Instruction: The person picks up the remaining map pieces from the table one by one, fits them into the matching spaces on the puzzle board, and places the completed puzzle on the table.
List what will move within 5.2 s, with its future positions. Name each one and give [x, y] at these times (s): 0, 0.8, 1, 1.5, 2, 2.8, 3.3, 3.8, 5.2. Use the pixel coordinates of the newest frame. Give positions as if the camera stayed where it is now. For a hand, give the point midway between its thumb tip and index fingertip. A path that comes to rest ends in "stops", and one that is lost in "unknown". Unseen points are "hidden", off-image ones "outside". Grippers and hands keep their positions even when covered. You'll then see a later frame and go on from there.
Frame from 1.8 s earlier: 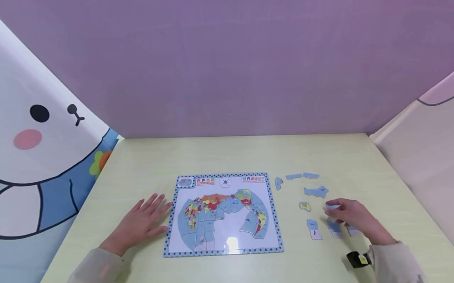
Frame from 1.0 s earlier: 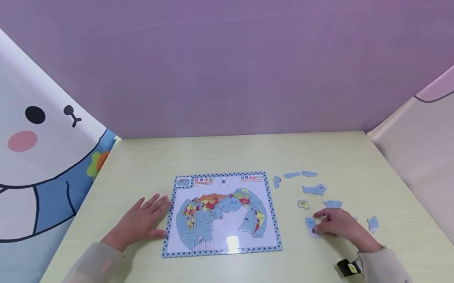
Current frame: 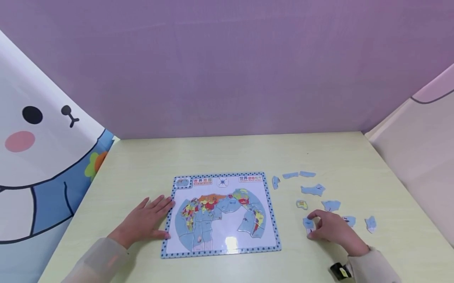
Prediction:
blue and white map puzzle piece with small island mark: [309, 226] [307, 227] [307, 227] [307, 227] [306, 226] [304, 227] [299, 225] [292, 225] [269, 227]
right hand: [307, 228] [306, 229] [306, 228] [305, 228] [305, 226] [303, 224] [298, 222] [291, 222] [268, 223]

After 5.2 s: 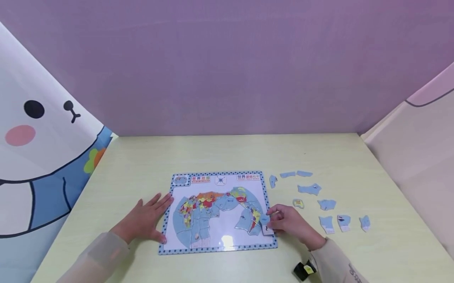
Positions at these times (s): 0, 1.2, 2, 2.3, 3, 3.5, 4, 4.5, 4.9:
blue and white map puzzle piece with small island mark: [266, 225] [242, 225] [231, 226] [227, 228] [219, 231] [217, 235] stops
right hand: [265, 221] [241, 220] [230, 222] [226, 224] [218, 228] [215, 232] stops

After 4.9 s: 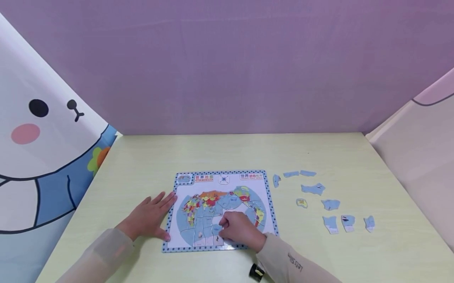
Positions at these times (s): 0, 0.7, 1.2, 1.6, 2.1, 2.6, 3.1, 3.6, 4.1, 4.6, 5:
right hand: [217, 233] [217, 233] [217, 232] [215, 233] [216, 228] [222, 227] [233, 226] [246, 226] [262, 223] [269, 222] [275, 221]

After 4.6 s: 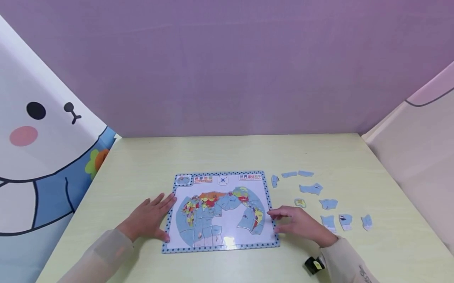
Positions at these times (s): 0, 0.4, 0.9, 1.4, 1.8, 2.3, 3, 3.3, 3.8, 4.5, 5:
right hand: [269, 222] [274, 221] [279, 223] [287, 223] [291, 221] [292, 219] [306, 219] [312, 222] [324, 223] stops

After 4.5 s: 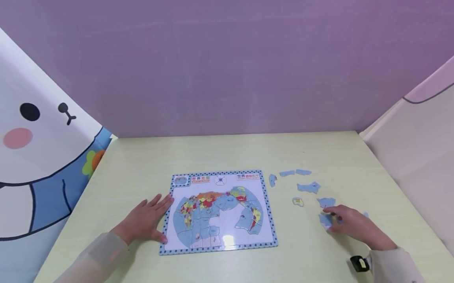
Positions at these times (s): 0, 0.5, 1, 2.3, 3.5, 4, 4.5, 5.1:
plain blue map puzzle piece with white end: [326, 222] [326, 221] [326, 221] [326, 222] [315, 221] [308, 219] [301, 219] [295, 218]
right hand: [325, 222] [324, 220] [325, 223] [324, 223] [316, 217] [309, 216] [302, 216] [295, 214]

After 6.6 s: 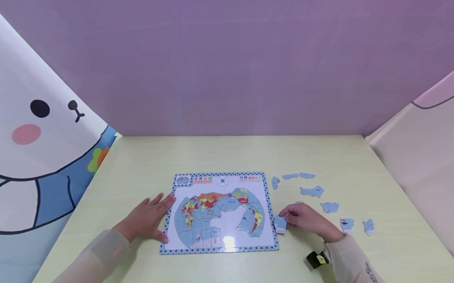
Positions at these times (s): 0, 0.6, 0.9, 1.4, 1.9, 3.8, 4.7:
plain blue map puzzle piece with white end: [280, 225] [273, 224] [271, 222] [260, 224] [256, 226] [236, 228] [232, 231]
right hand: [280, 218] [275, 219] [272, 218] [261, 219] [256, 220] [237, 222] [231, 225]

